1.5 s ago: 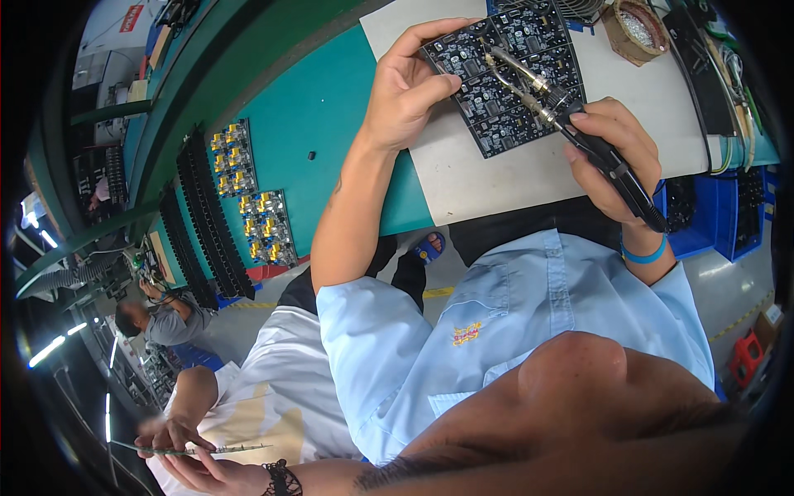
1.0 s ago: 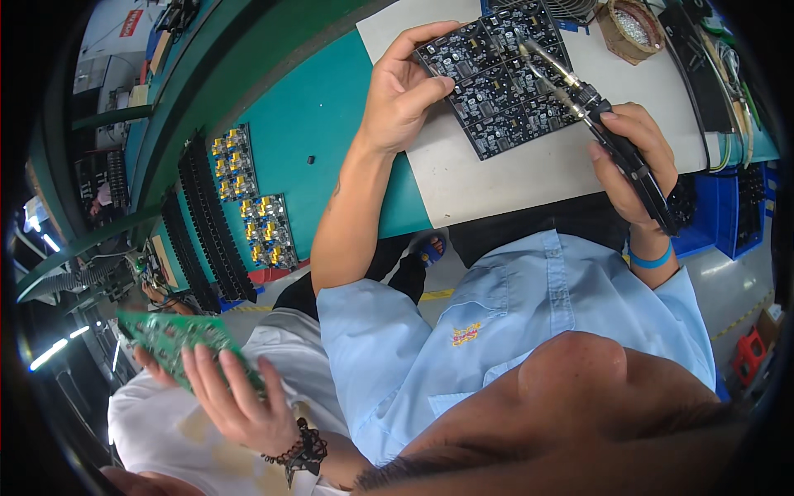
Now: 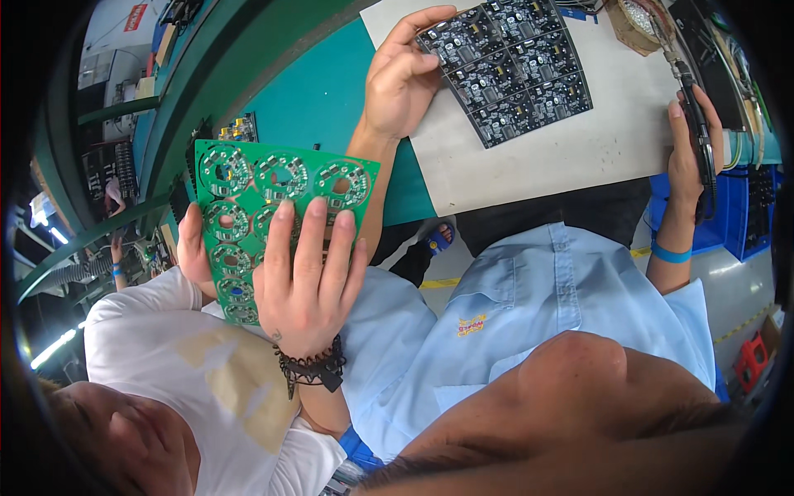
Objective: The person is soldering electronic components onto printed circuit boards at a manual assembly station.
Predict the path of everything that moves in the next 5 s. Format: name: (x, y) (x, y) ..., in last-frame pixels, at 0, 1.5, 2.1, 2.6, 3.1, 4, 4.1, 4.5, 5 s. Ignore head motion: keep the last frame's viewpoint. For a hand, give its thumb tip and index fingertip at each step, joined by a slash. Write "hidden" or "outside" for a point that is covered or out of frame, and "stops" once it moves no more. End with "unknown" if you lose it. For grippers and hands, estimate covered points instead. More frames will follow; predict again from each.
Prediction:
black circuit board panel: (509, 68) (320, 22) outside hidden hidden hidden hidden hidden hidden
black soldering iron with solder feeder: (692, 109) (686, 103) (684, 104) (680, 98) (657, 130) (526, 89) (526, 89) (523, 88) (531, 89)
green circuit panel with ring-shaped boards: (275, 223) (275, 223) (275, 223) (275, 223) (348, 176) (399, 192) (399, 194) (396, 202) (399, 200)
left hand: (454, 69)/(454, 17) (273, 51)/(267, 45) outside (373, 45)/(373, 10) (473, 198)/(410, 142) (481, 196)/(449, 152) (481, 198)/(448, 153) unknown
right hand: (671, 107)/(690, 88) (669, 107)/(685, 87) (670, 105)/(684, 84) (665, 101)/(677, 81) (641, 146)/(658, 110) (463, 128)/(485, 39) (462, 129)/(485, 39) (464, 127)/(482, 40) (463, 128)/(477, 42)

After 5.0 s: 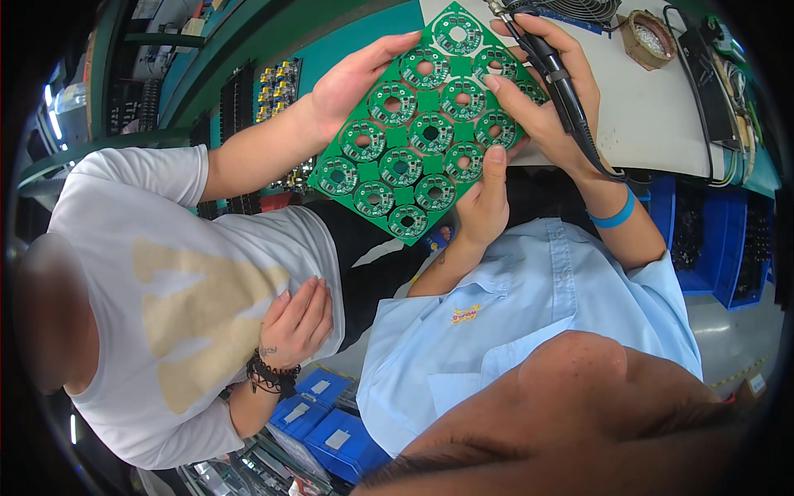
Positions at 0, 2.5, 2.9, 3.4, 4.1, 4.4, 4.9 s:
black soldering iron with solder feeder: (546, 60) (580, 151) (582, 158) (690, 106) (688, 116) (688, 108) (680, 101)
green circuit panel with ring-shaped boards: (428, 126) (430, 119) (423, 117) (133, 349) stops
black circuit board panel with yellow components: (295, 177) (295, 177) (295, 177) (295, 177) (295, 177) (295, 177) (294, 148)
left hand: (500, 153)/(480, 109) (490, 143)/(473, 100) (485, 144)/(469, 102) (410, 154)/(405, 97) (453, 410)/(455, 389) (426, 274)/(390, 226) (319, 157)/(272, 149)
right hand: (491, 76)/(511, 23) (574, 180)/(568, 141) (579, 185)/(572, 149) (673, 112)/(690, 94) (671, 104)/(686, 88) (671, 106)/(683, 89) (670, 101)/(674, 86)

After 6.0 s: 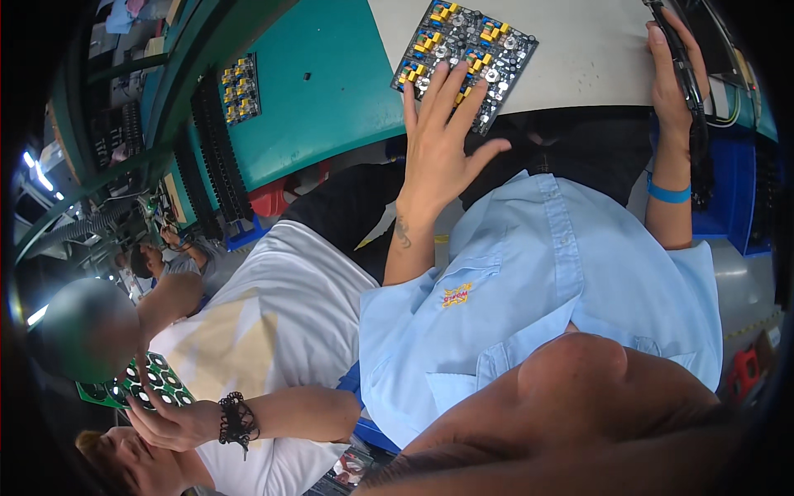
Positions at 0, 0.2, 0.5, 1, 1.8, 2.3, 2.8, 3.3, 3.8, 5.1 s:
black soldering iron with solder feeder: (677, 52) (674, 48) (676, 53) (671, 40) (677, 48) (669, 46) (674, 49) (686, 50) (670, 106) (620, 134)
black circuit board panel with yellow components: (465, 64) (463, 63) (463, 63) (398, 21) (481, 48) (504, 34) stops
blue and yellow desoldering pump: hidden hidden hidden hidden hidden hidden hidden (257, 229) (603, 163) (573, 180)
left hand: (503, 144)/(479, 82) (491, 128)/(483, 93) (483, 121)/(481, 89) (348, 39)/(350, 12) outside unknown
right hand: (655, 32)/(664, 14) (656, 31)/(664, 12) (656, 34)/(664, 16) (652, 35)/(662, 16) (659, 39)/(670, 18) (654, 41)/(659, 18) (654, 39)/(663, 17) (663, 48)/(676, 19) (634, 140)/(662, 105) (600, 185)/(611, 145)

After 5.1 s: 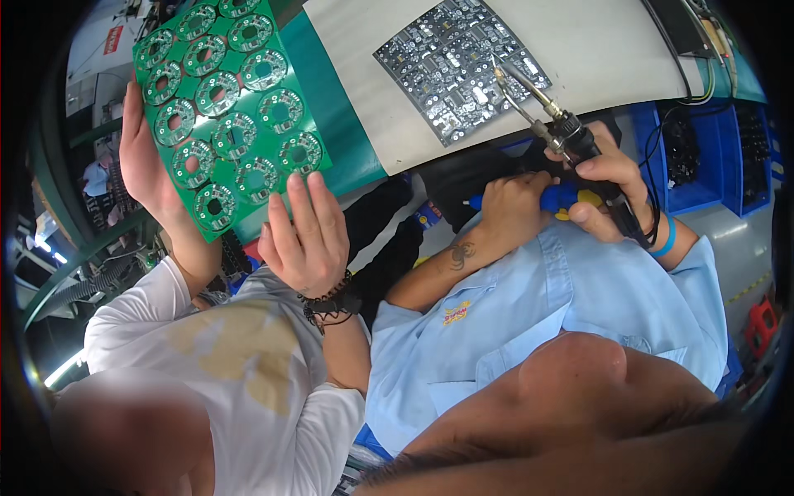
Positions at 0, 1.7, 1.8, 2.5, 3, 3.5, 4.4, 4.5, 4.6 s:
black soldering iron with solder feeder: (583, 151) (536, 69) (537, 69) (536, 76) (481, 152) (454, 155) (575, 60) (602, 50) (635, 29)
blue and yellow desoldering pump: (546, 198) (453, 161) (452, 161) (451, 158) (450, 173) (449, 167) stops
left hand: (546, 194)/(539, 174) (456, 157)/(408, 139) (457, 157)/(408, 140) (452, 158)/(403, 140) (457, 163)/(407, 146) (459, 160)/(410, 138) (452, 157)/(404, 141) stops
right hand: (569, 204)/(574, 166) (542, 108)/(533, 67) (541, 109)/(532, 68) (544, 114)/(534, 76) (502, 176)/(474, 159) (480, 185)/(449, 169) (576, 102)/(567, 59) (593, 73)/(594, 31) (610, 38)/(623, 9)

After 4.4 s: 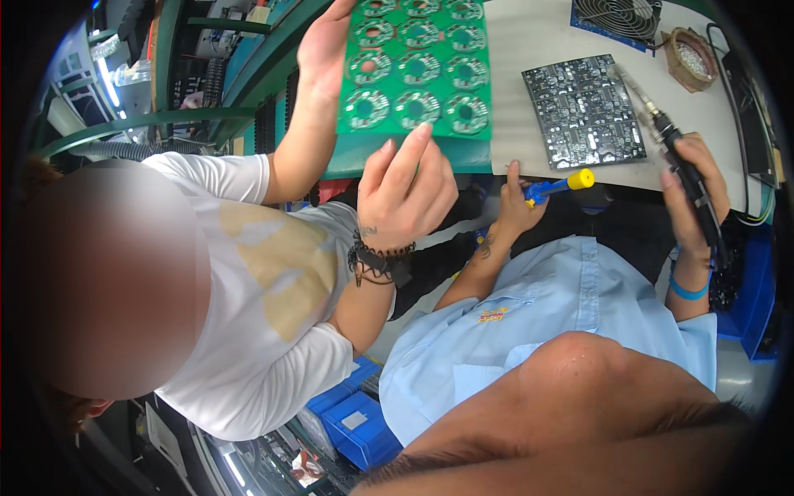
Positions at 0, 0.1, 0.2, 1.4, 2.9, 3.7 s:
black soldering iron with solder feeder: (675, 149) (696, 150) (726, 144) (727, 191) (706, 146) (576, 167)
right hand: (664, 183)/(671, 145) (683, 166)/(696, 133) (706, 145)/(722, 124) (702, 150)/(707, 125) (696, 159)/(706, 135) (584, 197)/(574, 168)

